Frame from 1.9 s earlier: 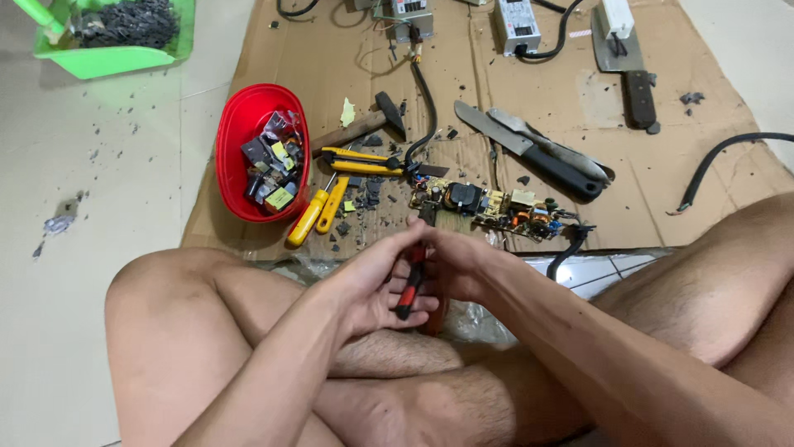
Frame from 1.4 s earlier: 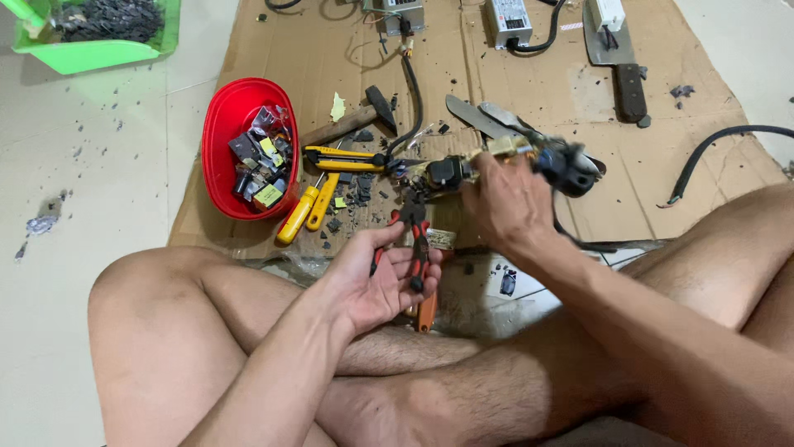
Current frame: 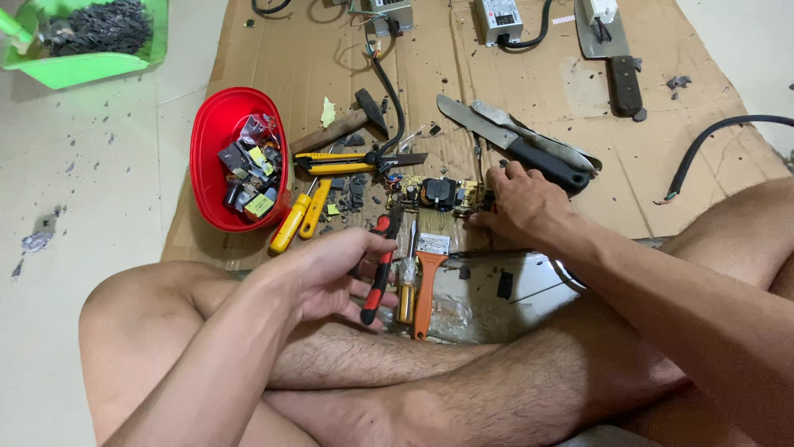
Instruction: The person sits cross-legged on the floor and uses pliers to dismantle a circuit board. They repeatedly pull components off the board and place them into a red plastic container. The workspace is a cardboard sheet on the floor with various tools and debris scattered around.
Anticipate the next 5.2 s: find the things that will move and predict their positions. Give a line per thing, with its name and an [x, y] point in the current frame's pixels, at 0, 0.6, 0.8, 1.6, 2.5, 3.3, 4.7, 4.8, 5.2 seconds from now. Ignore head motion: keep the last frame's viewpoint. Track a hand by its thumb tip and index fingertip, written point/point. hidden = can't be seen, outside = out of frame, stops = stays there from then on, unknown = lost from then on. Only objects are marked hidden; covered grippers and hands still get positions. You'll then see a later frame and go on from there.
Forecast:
red and black pliers: [382, 258] [374, 253] [358, 247] [280, 204] [360, 223] [384, 220] [370, 221] [351, 211] [279, 192]
circuit board with black cable: [469, 199] [468, 198] [454, 181] [450, 200] stops
left hand: [394, 244]/[392, 258] [388, 270]/[385, 277] [369, 267]/[372, 259] [286, 216]/[319, 198] [381, 258]/[353, 252] [405, 254]/[362, 234] [372, 218]/[397, 221] [352, 211]/[380, 210] [273, 188]/[279, 181]
right hand: [470, 218]/[497, 187] [460, 220]/[482, 190] [453, 197]/[471, 187] [448, 222]/[468, 193] [460, 228]/[469, 198] stops

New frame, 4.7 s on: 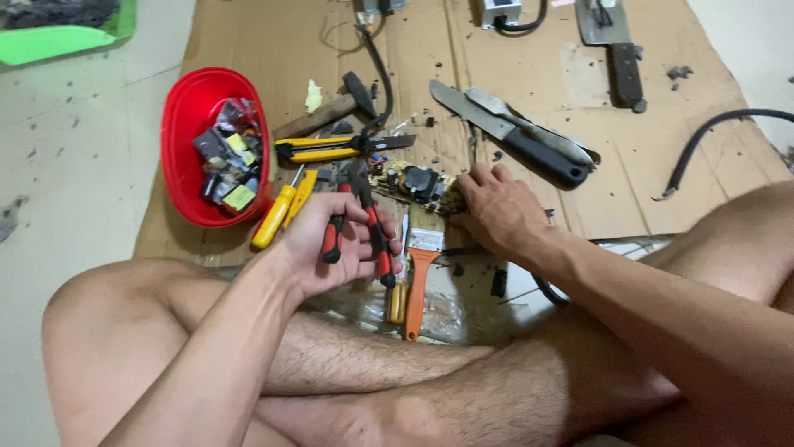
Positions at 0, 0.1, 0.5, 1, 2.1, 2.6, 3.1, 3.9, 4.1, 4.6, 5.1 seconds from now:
red and black pliers: [360, 219] [340, 209] [260, 190] [346, 206] [360, 224] [347, 200] [327, 204] [355, 210] [361, 242] [369, 246] [371, 240]
left hand: [362, 216]/[389, 219] [341, 210]/[371, 208] [253, 186]/[259, 177] [375, 227]/[324, 197] [368, 256]/[373, 251] [346, 234]/[319, 192] [345, 222]/[346, 186] [337, 233]/[346, 194] [356, 266]/[354, 256] [372, 260]/[369, 245] [375, 237]/[391, 243]

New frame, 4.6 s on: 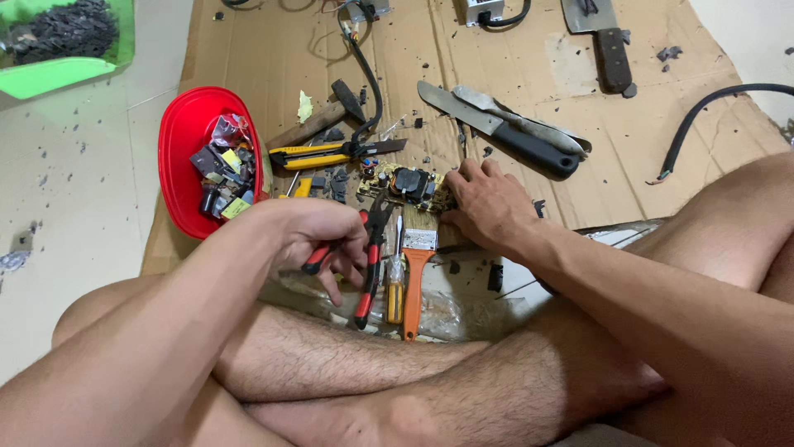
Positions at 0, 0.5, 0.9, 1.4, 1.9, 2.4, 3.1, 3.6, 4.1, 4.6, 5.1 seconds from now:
red and black pliers: [362, 248] [364, 242] [366, 237] [357, 245] [343, 243] [350, 248] [356, 255] [349, 248] [352, 250] [338, 233] [351, 245]
left hand: [365, 262]/[365, 248] [366, 240]/[384, 244] [367, 218]/[384, 222] [364, 234]/[372, 246] [355, 233]/[360, 245] [364, 267]/[358, 269] [365, 243]/[367, 243] [365, 242]/[365, 244] [371, 246]/[366, 250] [360, 264]/[345, 242] [344, 238]/[335, 242]

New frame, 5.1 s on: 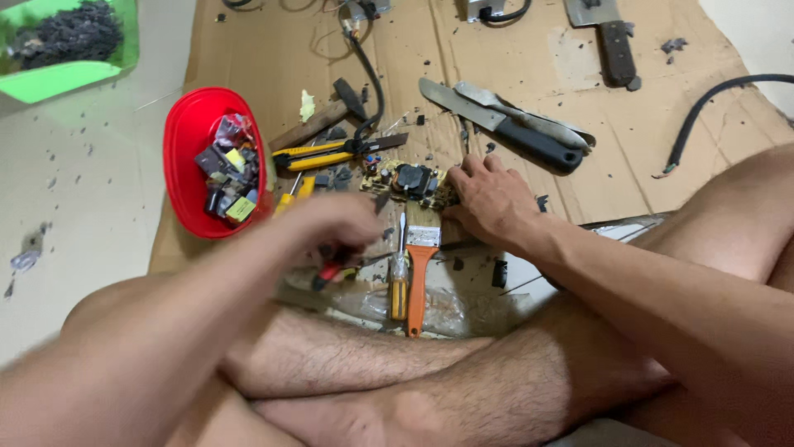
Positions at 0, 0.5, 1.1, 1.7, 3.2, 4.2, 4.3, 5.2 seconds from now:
red and black pliers: [354, 240] [378, 240] [346, 239] [379, 263] [325, 243] [359, 248] stops
left hand: [347, 233]/[338, 237] [378, 199]/[399, 195] [341, 254]/[340, 252] [407, 268]/[402, 275] [356, 254]/[343, 220] [370, 288]/[346, 261] [368, 286]/[365, 276] [352, 294]/[345, 235]
right hand: [444, 214]/[457, 186] [446, 213]/[458, 187] [446, 218]/[458, 188] [452, 218]/[459, 188] [414, 209]/[416, 185] [366, 217]/[362, 241] [370, 208]/[363, 244] [429, 202]/[438, 157]

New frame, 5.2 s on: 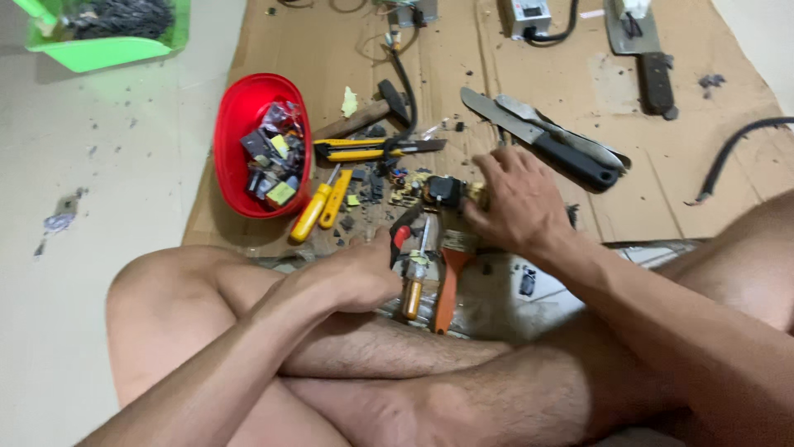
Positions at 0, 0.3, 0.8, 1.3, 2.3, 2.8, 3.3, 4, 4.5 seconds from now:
red and black pliers: [395, 242] [364, 257] [376, 268] [372, 265] [402, 246] [395, 266] [386, 245] [357, 229] [365, 242]
left hand: [391, 287]/[383, 231] [372, 259]/[378, 250] [386, 279]/[389, 265] [383, 283]/[385, 257] [408, 225]/[393, 241] [406, 248]/[413, 261] [398, 239]/[402, 241] [367, 233]/[364, 232] [380, 247]/[379, 236]
right hand: [466, 208]/[477, 165] [432, 220]/[428, 208] [439, 205]/[434, 197] [419, 190]/[420, 183] [425, 207]/[422, 189] [428, 211]/[419, 195] [462, 188]/[454, 171] [415, 216]/[421, 193] [424, 193]/[432, 170]

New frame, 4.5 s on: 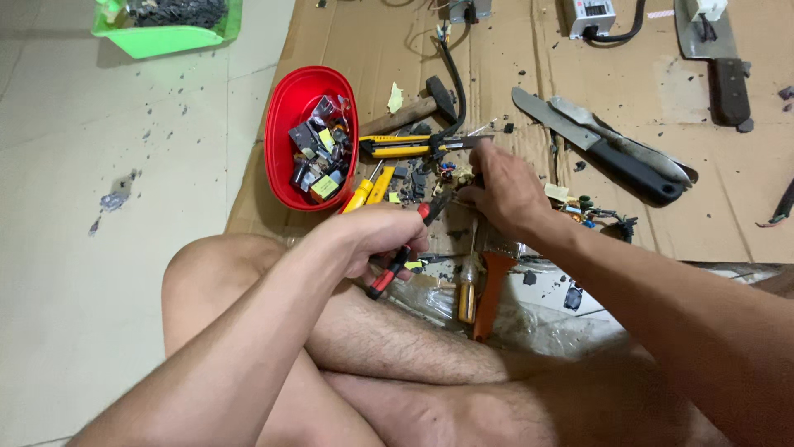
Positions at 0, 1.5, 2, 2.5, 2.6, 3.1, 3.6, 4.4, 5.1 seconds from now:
red and black pliers: [407, 241] [441, 237] [438, 250] [439, 231] [425, 223] [404, 242] [399, 228] [412, 230] [424, 232]
left hand: [423, 247]/[421, 236] [439, 243]/[448, 240] [460, 272]/[443, 276] [421, 247]/[440, 241] [421, 248]/[425, 240] [397, 263]/[403, 252] [400, 247]/[403, 242] [402, 262]/[407, 232] [407, 259]/[405, 235]
right hand: [467, 195]/[478, 171] [510, 222]/[520, 189] [510, 222]/[518, 191] [513, 218]/[512, 195] [513, 222]/[512, 192] stops

